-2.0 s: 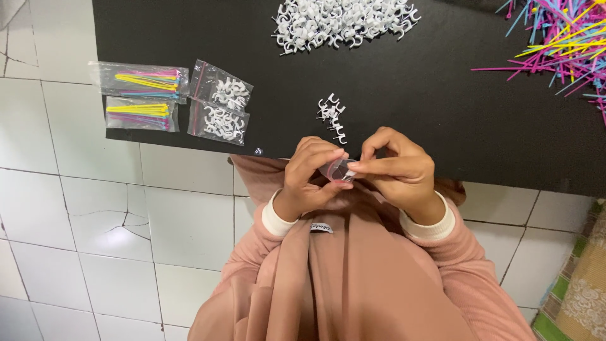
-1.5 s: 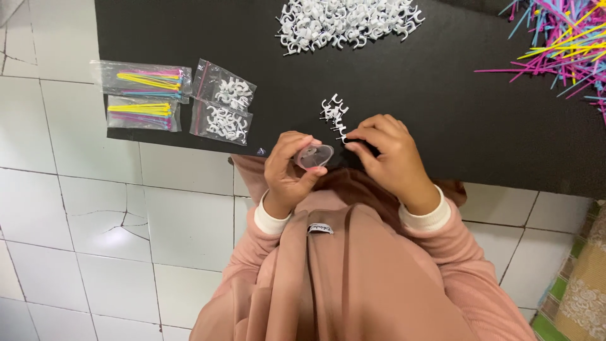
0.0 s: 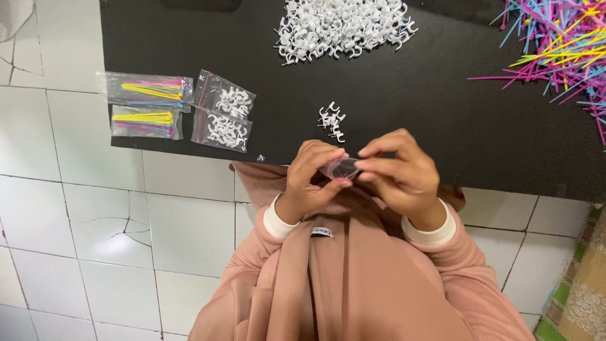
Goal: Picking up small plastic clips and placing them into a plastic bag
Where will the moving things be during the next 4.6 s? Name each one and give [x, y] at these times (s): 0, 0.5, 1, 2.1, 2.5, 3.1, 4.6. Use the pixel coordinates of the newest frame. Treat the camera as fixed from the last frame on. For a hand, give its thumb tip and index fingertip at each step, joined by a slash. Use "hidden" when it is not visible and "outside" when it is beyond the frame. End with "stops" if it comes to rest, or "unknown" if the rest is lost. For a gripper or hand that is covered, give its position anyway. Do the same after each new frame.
small clear zip bag: [341, 169] [301, 157] [318, 166] [325, 167] [297, 159] [310, 157] [345, 176]
white plastic cable clip: [339, 137] [340, 137] [360, 159] hidden hidden hidden hidden
white plastic cable clip: hidden hidden [334, 131] [334, 131] [334, 131] [335, 133] [379, 179]
left hand: [352, 183]/[342, 151] [313, 167]/[296, 142] [327, 179]/[314, 150] [336, 181]/[322, 150] [309, 170]/[291, 143] [321, 168]/[306, 141] [355, 189]/[344, 159]
right hand: [358, 172]/[357, 168] [341, 144]/[345, 139] [359, 165]/[365, 163] [368, 144]/[364, 142] [337, 133]/[341, 135] [336, 135]/[342, 132] [386, 178]/[378, 174]

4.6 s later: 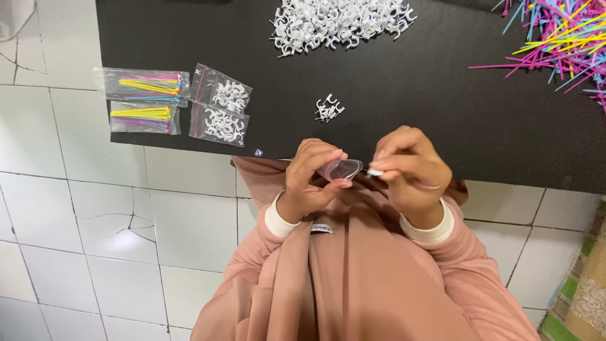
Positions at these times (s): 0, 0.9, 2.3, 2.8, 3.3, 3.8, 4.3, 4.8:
small clear zip bag: [342, 170] [304, 153] [340, 163] [306, 151] [305, 149] [325, 157] [331, 162] [302, 156]
white plastic cable clip: [338, 110] [338, 109] [346, 160] hidden hidden hidden hidden hidden
white plastic cable clip: [331, 99] [331, 99] [331, 99] [331, 98] [342, 103] [367, 153] [338, 159] hidden
left hand: [352, 183]/[341, 152] [314, 165]/[299, 136] [351, 175]/[336, 145] [319, 163]/[301, 137] [317, 158]/[300, 135] [338, 168]/[321, 140] [346, 174]/[332, 144] [317, 167]/[297, 140]
right hand: [382, 170]/[374, 167] [345, 108]/[344, 106] [353, 161]/[353, 164] [347, 105]/[338, 100] [345, 103]/[340, 100] [363, 148]/[353, 150] [344, 154]/[343, 158] [342, 115]/[336, 111]

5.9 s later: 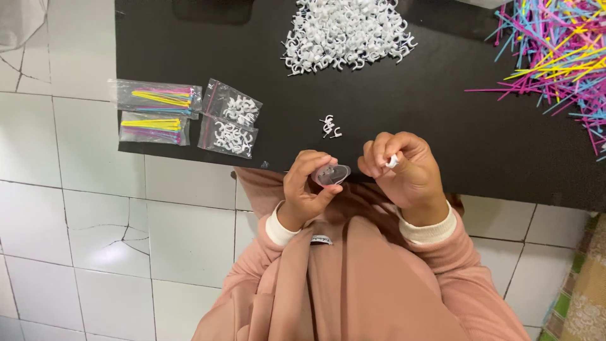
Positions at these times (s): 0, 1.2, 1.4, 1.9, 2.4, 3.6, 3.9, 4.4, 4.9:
small clear zip bag: [331, 174] [287, 172] [283, 172] [311, 176] [334, 178] [298, 162] [303, 163] [329, 172] [326, 169]
white plastic cable clip: [336, 133] [335, 132] [339, 134] [367, 157] [362, 174] hidden hidden hidden hidden
white plastic cable clip: [328, 125] [328, 125] [328, 125] [328, 125] [328, 125] [331, 127] [347, 138] [364, 168] hidden
left hand: [341, 187]/[329, 158] [275, 188]/[279, 148] [275, 187]/[281, 148] [316, 194]/[310, 157] [346, 194]/[331, 162] [301, 173]/[296, 146] [308, 173]/[301, 150] [342, 182]/[326, 157] [340, 180]/[322, 156]
right hand: [392, 158]/[388, 156] [336, 132]/[336, 123] [339, 133]/[340, 130] [367, 152]/[366, 153] [359, 170]/[362, 165] [333, 128]/[334, 127] [344, 139]/[352, 137] [359, 170]/[370, 164] [359, 150]/[359, 146]

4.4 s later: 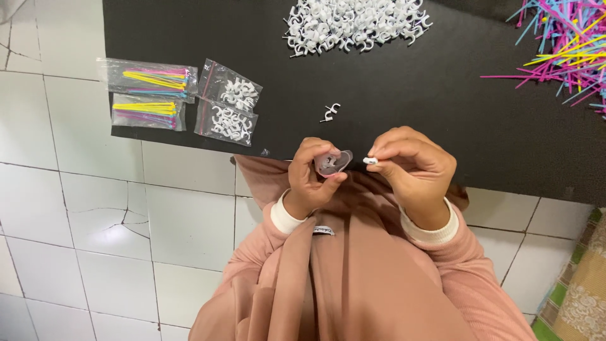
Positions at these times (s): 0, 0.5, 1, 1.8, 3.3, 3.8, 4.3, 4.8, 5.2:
small clear zip bag: [332, 163] [330, 160] [305, 150] [316, 155] [314, 156] [319, 158] [336, 165] stops
white plastic cable clip: [328, 117] [328, 117] [329, 115] [364, 150] hidden hidden hidden hidden hidden
white plastic cable clip: [334, 108] [334, 108] [334, 108] [334, 108] [332, 108] [359, 135] [376, 163] [367, 166] hidden
left hand: [346, 174]/[330, 148] [344, 172]/[326, 146] [319, 159]/[300, 137] [331, 165]/[312, 142] [325, 169]/[311, 142] [330, 169]/[315, 143] [348, 177]/[333, 148] [354, 178]/[341, 150] [351, 179]/[338, 150]
right hand: [365, 164]/[377, 157] [366, 142]/[366, 138] [335, 114]/[331, 108] [356, 148]/[362, 141] [335, 108]/[336, 101] [357, 135]/[361, 129] [371, 160]/[374, 154] [364, 164]/[370, 162] [355, 160]/[354, 161]

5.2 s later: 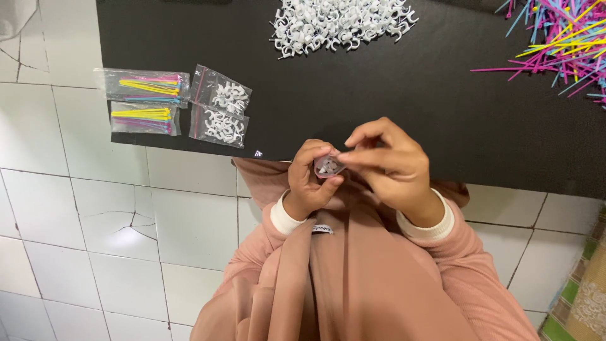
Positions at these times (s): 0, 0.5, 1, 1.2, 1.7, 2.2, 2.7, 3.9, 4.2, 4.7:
small clear zip bag: [329, 165] [316, 153] [335, 135] [329, 127] [333, 123] [339, 118] [349, 129] [353, 133] [363, 119] [362, 122]
left hand: [342, 179]/[329, 150] [288, 170]/[330, 127] [341, 152]/[335, 122] [336, 144]/[334, 131] [337, 134]/[336, 129] [331, 116]/[342, 118] [342, 109]/[343, 117] [339, 109]/[349, 115] [355, 108]/[355, 104] [354, 109]/[356, 110]
right hand: [343, 160]/[341, 161] [323, 171]/[325, 144] [340, 148]/[349, 130] [338, 149]/[343, 132] [341, 139]/[344, 129] [340, 135]/[347, 133] [351, 116]/[350, 103] [359, 110]/[353, 111] [371, 100]/[367, 106] [360, 105]/[358, 111]

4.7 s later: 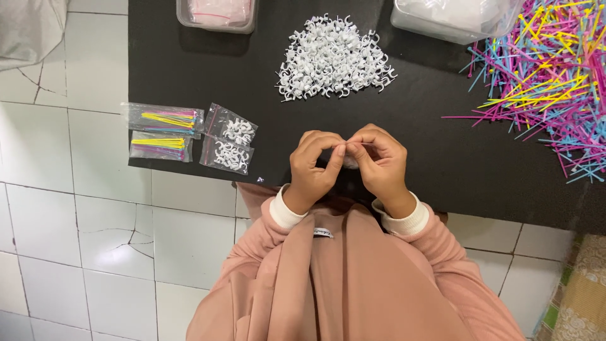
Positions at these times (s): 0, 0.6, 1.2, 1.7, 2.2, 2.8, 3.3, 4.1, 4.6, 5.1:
small clear zip bag: [349, 154] [352, 149] [349, 134] [351, 129] [329, 127] [286, 116] [214, 83] [228, 88] stops
left hand: [342, 144]/[344, 145] [340, 142]/[342, 145] [352, 147]/[343, 127] [347, 147]/[340, 135] [318, 149]/[310, 133] [272, 144]/[246, 106] [269, 150]/[239, 115] [269, 145]/[235, 119] [268, 144]/[235, 118] [256, 120]/[239, 97]
right hand: [347, 140]/[346, 145] [358, 137]/[355, 143] [349, 140]/[356, 127] [354, 134]/[363, 121] [332, 143]/[337, 128] [295, 127]/[294, 107] [235, 106]/[222, 93] [246, 116]/[241, 112] [251, 101]/[245, 98] [250, 100]/[251, 99]

